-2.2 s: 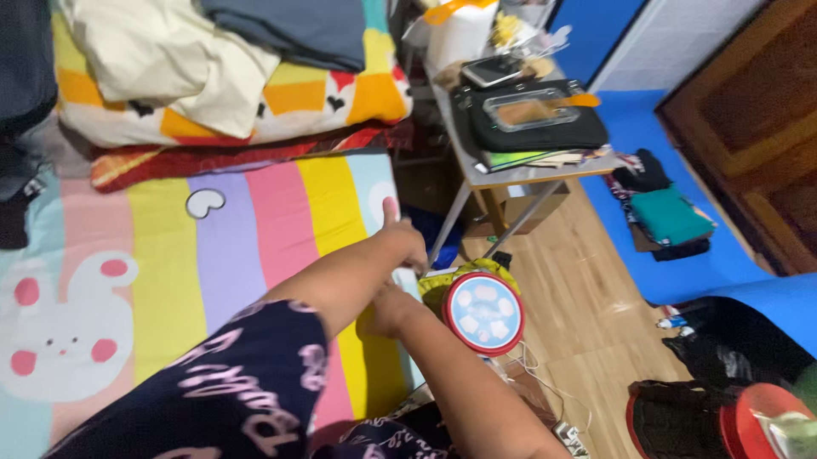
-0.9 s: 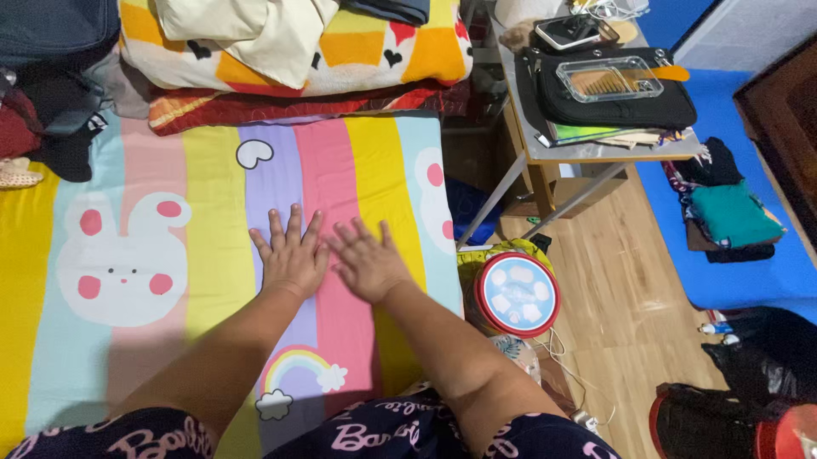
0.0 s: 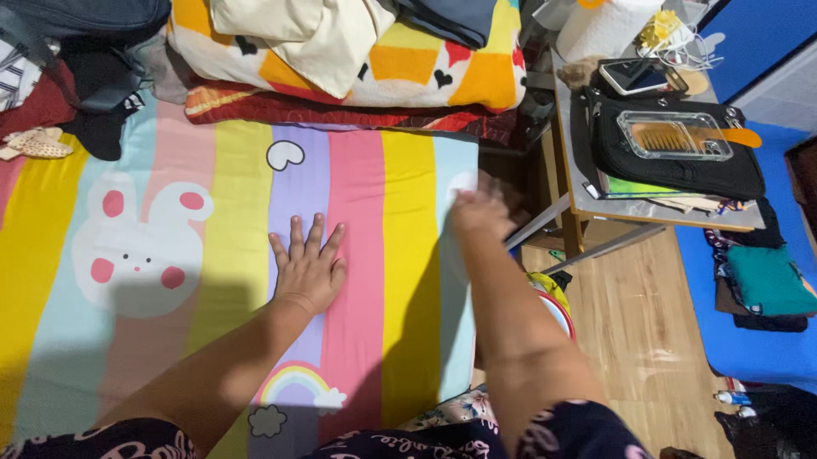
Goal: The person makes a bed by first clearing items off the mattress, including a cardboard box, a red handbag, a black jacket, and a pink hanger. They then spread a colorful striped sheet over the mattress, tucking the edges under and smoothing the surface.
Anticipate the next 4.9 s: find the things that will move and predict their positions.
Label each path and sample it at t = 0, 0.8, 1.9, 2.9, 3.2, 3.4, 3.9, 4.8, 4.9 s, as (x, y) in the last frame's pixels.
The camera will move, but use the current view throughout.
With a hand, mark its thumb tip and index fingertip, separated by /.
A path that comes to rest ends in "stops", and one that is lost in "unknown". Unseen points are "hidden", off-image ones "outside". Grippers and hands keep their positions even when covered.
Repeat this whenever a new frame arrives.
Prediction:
colorful striped bed sheet: (230, 293) (196, 252) (230, 212) (197, 296) (183, 336) (176, 343) (219, 287) (222, 268) (224, 266)
left hand: (340, 263)/(339, 226) (378, 207)/(376, 175) (424, 192)/(434, 160) (384, 242)/(375, 202) (455, 321)/(465, 286) (394, 296)/(399, 278) (222, 166)/(192, 145) (275, 161)/(274, 136) (199, 120)/(188, 107)
right hand: (449, 193)/(461, 181) (395, 269)/(407, 232) (396, 262)/(409, 228) (414, 262)/(416, 239) (424, 263)/(426, 242) (407, 265)/(412, 238) (330, 264)/(338, 225) (335, 255)/(345, 218) (337, 257)/(347, 219)

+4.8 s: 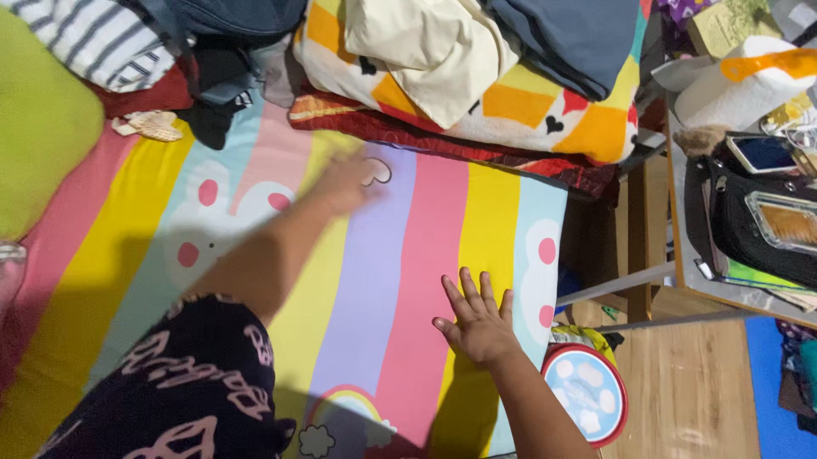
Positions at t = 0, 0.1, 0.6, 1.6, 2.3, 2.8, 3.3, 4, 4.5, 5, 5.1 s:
colorful striped bed sheet: (306, 312) (308, 310) (290, 315) (284, 397) (284, 407) (275, 395) (291, 390) (306, 363) (314, 350) (327, 343) (313, 344)
left hand: (373, 198)/(376, 171) (302, 144)/(292, 127) (238, 179)/(213, 150) (290, 332)/(280, 292) (408, 400)/(395, 352) (496, 402)/(498, 348) (527, 379)/(538, 335) (456, 371)/(455, 331) (448, 372)/(449, 321) (440, 366)/(448, 322) (440, 364)/(448, 320)
right hand: (434, 322)/(446, 278) (436, 323)/(447, 280) (437, 324)/(449, 281) (438, 405)/(447, 350) (467, 451)/(491, 382) (521, 428)/(519, 390) (520, 423)/(542, 379) (480, 403)/(486, 361) (509, 374)/(524, 342) (503, 363)/(519, 326) (518, 355)/(535, 323)

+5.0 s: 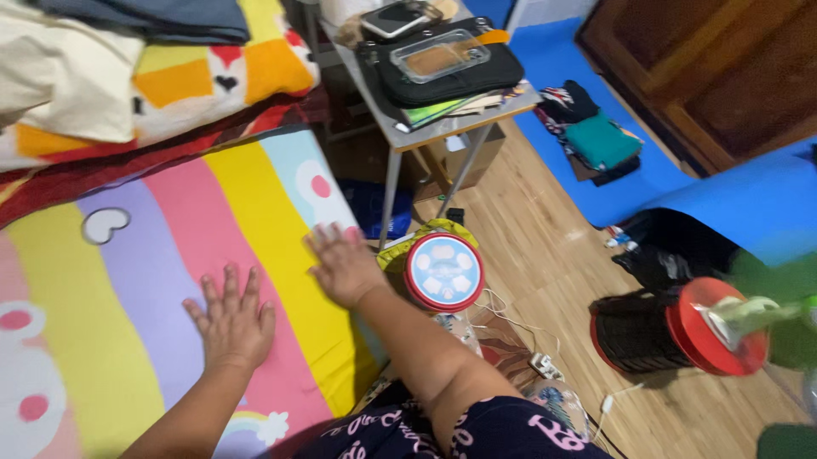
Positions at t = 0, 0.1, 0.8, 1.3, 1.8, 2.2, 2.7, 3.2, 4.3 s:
colorful striped bed sheet: (128, 351) (120, 360) (116, 368) (114, 384) (121, 390) (120, 393) (157, 436) (142, 440) (142, 454)
left hand: (270, 306)/(252, 270) (271, 305)/(254, 270) (274, 302)/(257, 268) (275, 301)/(258, 266) (270, 302)/(254, 268) (273, 304)/(255, 269) (176, 345)/(141, 321) (203, 369)/(174, 339) outside
right hand: (312, 268)/(309, 235) (327, 256)/(329, 225) (338, 252)/(345, 249) (306, 289)/(310, 251) (333, 260)/(341, 226) (298, 314)/(293, 277) (313, 307)/(307, 274) (307, 335)/(304, 278) (347, 394)/(301, 340)

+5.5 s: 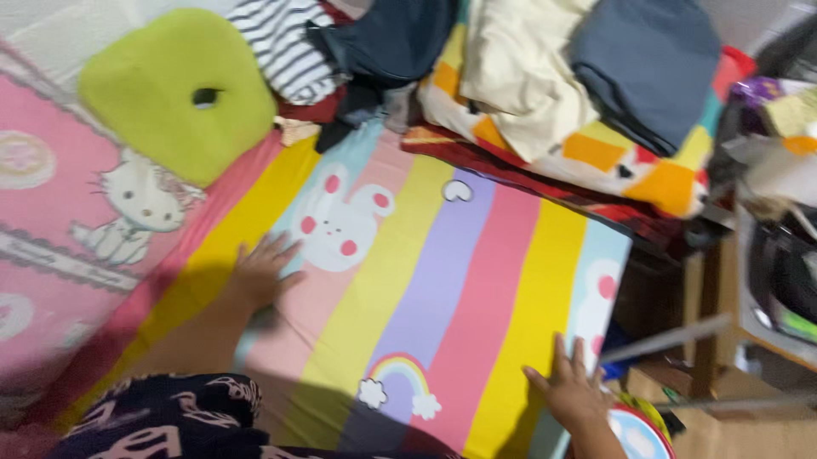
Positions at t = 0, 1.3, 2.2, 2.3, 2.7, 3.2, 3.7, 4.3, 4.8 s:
colorful striped bed sheet: (351, 325) (369, 258) (386, 226) (384, 230) (377, 242) (374, 249) (362, 251) (345, 268) (304, 333)
left hand: (266, 262)/(250, 239) (381, 131)/(367, 110) (610, 242)/(591, 219) (616, 244)/(591, 230) (580, 312)/(570, 300) (566, 372)/(544, 348) (549, 354)/(550, 340) (559, 344)/(559, 334) (267, 285)/(248, 254)
right hand: (527, 370)/(559, 337) (466, 299)/(499, 259) (485, 282)/(500, 262) (483, 285)/(502, 269) (480, 300)/(493, 268) (499, 350)/(528, 327) (527, 355)/(542, 366) (508, 363)/(542, 342) (442, 400)/(473, 343)

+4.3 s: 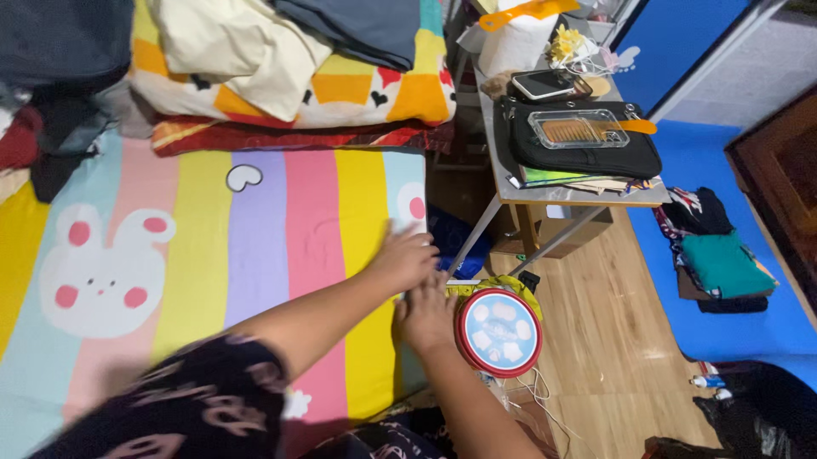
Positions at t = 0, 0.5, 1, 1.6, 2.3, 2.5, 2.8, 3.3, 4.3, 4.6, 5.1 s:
colorful striped bed sheet: (192, 306) (176, 394) (214, 404) (224, 414) (216, 437) outside outside outside outside outside outside
left hand: (430, 264)/(430, 255) (108, 370)/(61, 352) outside (194, 427)/(152, 403) (202, 437)/(147, 423) (224, 443)/(169, 434) (226, 444)/(187, 443) outside outside outside outside
right hand: (399, 303)/(419, 270) (349, 370)/(357, 305) (392, 346)/(392, 285) (424, 334)/(410, 285) (391, 391)/(377, 327) (404, 387)/(384, 330) (411, 370)/(397, 330) outside/(297, 429) outside outside outside

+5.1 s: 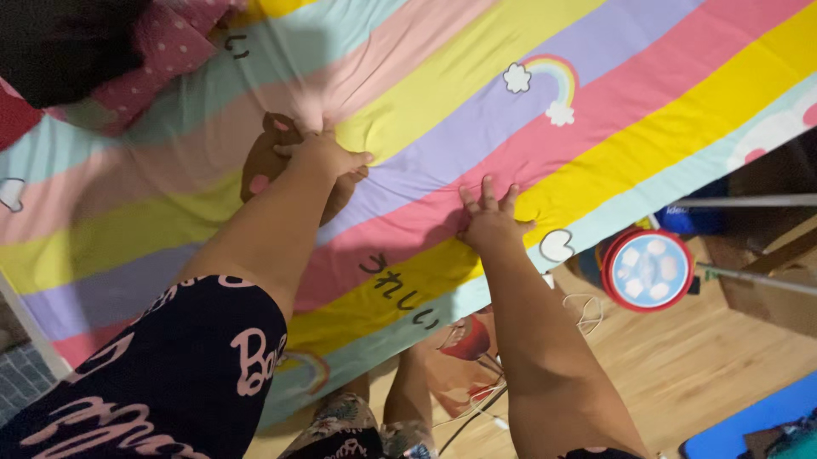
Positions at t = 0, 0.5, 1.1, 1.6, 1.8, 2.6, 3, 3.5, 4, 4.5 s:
colorful striped bed sheet: (364, 179) (361, 180) (361, 180) (369, 185) (375, 186) (377, 177) (379, 184) (370, 186) (361, 200) (359, 204)
left hand: (371, 164)/(327, 117) (379, 173)/(332, 107) (379, 173)/(330, 113) (380, 170)/(331, 113) (401, 154)/(364, 110) (374, 267)/(384, 212) (359, 301)/(376, 283) (367, 295)/(369, 286) (361, 319)/(361, 317) (356, 341)/(353, 338)
right hand: (457, 236)/(462, 188) (473, 234)/(471, 187) (472, 229)/(468, 186) (472, 235)/(466, 195) (473, 235)/(467, 197) (395, 300)/(398, 254) (405, 311)/(412, 279) (404, 306)/(413, 283) (411, 300)/(412, 291) (398, 326)/(392, 317)

